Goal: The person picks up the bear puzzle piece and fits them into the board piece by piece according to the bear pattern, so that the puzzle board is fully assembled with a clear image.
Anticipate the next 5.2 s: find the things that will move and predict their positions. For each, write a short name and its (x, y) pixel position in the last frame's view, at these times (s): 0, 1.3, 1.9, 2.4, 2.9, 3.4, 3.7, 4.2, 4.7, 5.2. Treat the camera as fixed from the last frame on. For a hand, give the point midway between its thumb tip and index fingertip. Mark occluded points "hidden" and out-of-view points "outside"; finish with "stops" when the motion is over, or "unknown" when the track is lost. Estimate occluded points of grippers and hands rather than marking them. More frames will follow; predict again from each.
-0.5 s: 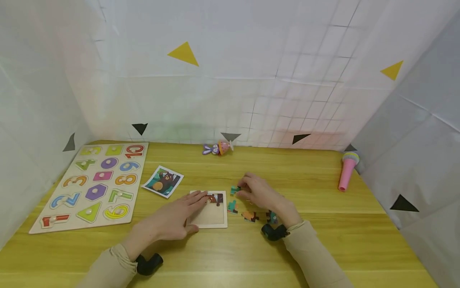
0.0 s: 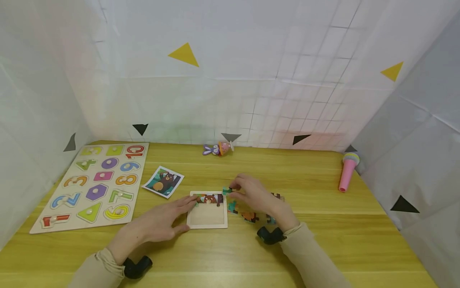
teal and brown jigsaw edge piece: (227, 191) (201, 206) (199, 206) (199, 206) (199, 206) (201, 206) (201, 206) (201, 206) hidden hidden
right hand: (233, 193) (206, 209) (204, 207) (204, 208) (204, 210) (206, 210) (209, 209) (211, 208) (229, 196) (254, 191)

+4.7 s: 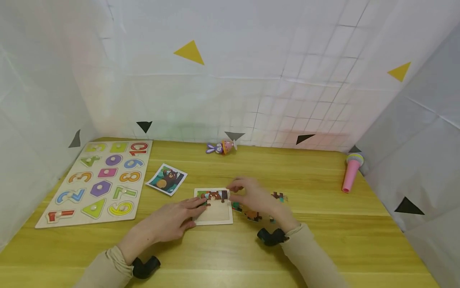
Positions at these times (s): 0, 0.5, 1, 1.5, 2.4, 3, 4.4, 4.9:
right hand: (232, 195) (257, 190) (264, 195) (261, 197) (262, 197) (262, 197) (260, 195) (260, 194)

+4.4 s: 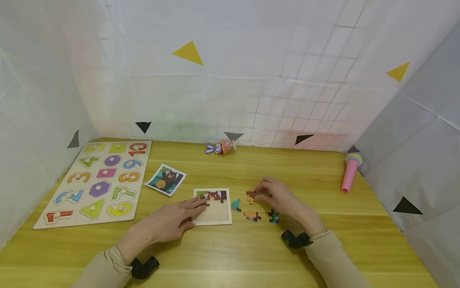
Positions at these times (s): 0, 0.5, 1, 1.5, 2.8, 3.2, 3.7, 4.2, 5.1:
brown and orange jigsaw piece: (252, 194) (251, 194) (251, 193) (248, 190) (213, 203) stops
right hand: (259, 195) (259, 194) (259, 194) (255, 190) (221, 200) (219, 204) stops

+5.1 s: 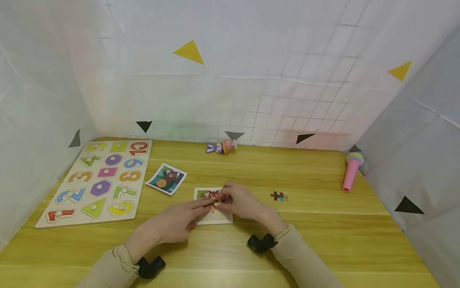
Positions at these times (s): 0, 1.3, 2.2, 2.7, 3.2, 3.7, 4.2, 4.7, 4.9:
dark brown jigsaw piece with teal edge: (279, 196) (279, 196) (279, 196) (279, 196) (279, 196) (279, 196) (277, 191) (260, 190) (253, 189)
right hand: (221, 205) (252, 195) (285, 196) (284, 197) (285, 197) (284, 197) (284, 193) (267, 191) (258, 191)

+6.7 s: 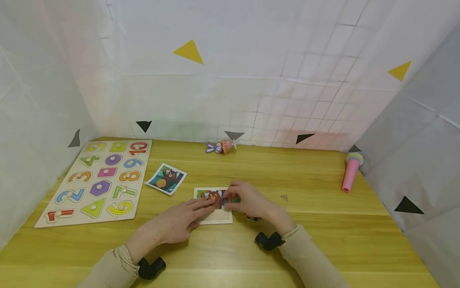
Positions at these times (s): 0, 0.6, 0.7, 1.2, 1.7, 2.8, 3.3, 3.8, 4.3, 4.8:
left hand: (213, 215) (218, 216) (219, 216) (220, 216) (221, 215) (201, 213) (202, 213) unknown
right hand: (227, 205) (227, 206) (228, 206) (229, 206) (230, 206) (230, 200) (242, 194) (251, 203) (246, 206) (248, 202)

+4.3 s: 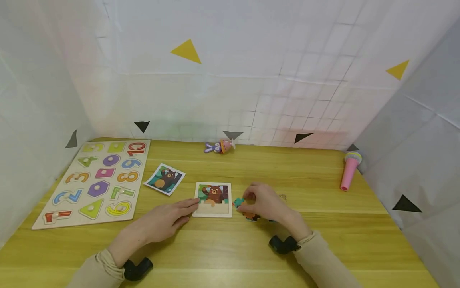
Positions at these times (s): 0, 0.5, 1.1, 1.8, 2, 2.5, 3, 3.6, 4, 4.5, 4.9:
turquoise jigsaw corner piece: (239, 203) (241, 199) (241, 198) (241, 197) (239, 197) (222, 201) (208, 205) (203, 206) (202, 207) (202, 207) hidden
right hand: (245, 206) (247, 202) (248, 202) (248, 201) (247, 200) (230, 203) (218, 206) (211, 208) (209, 209) (209, 209) (214, 198)

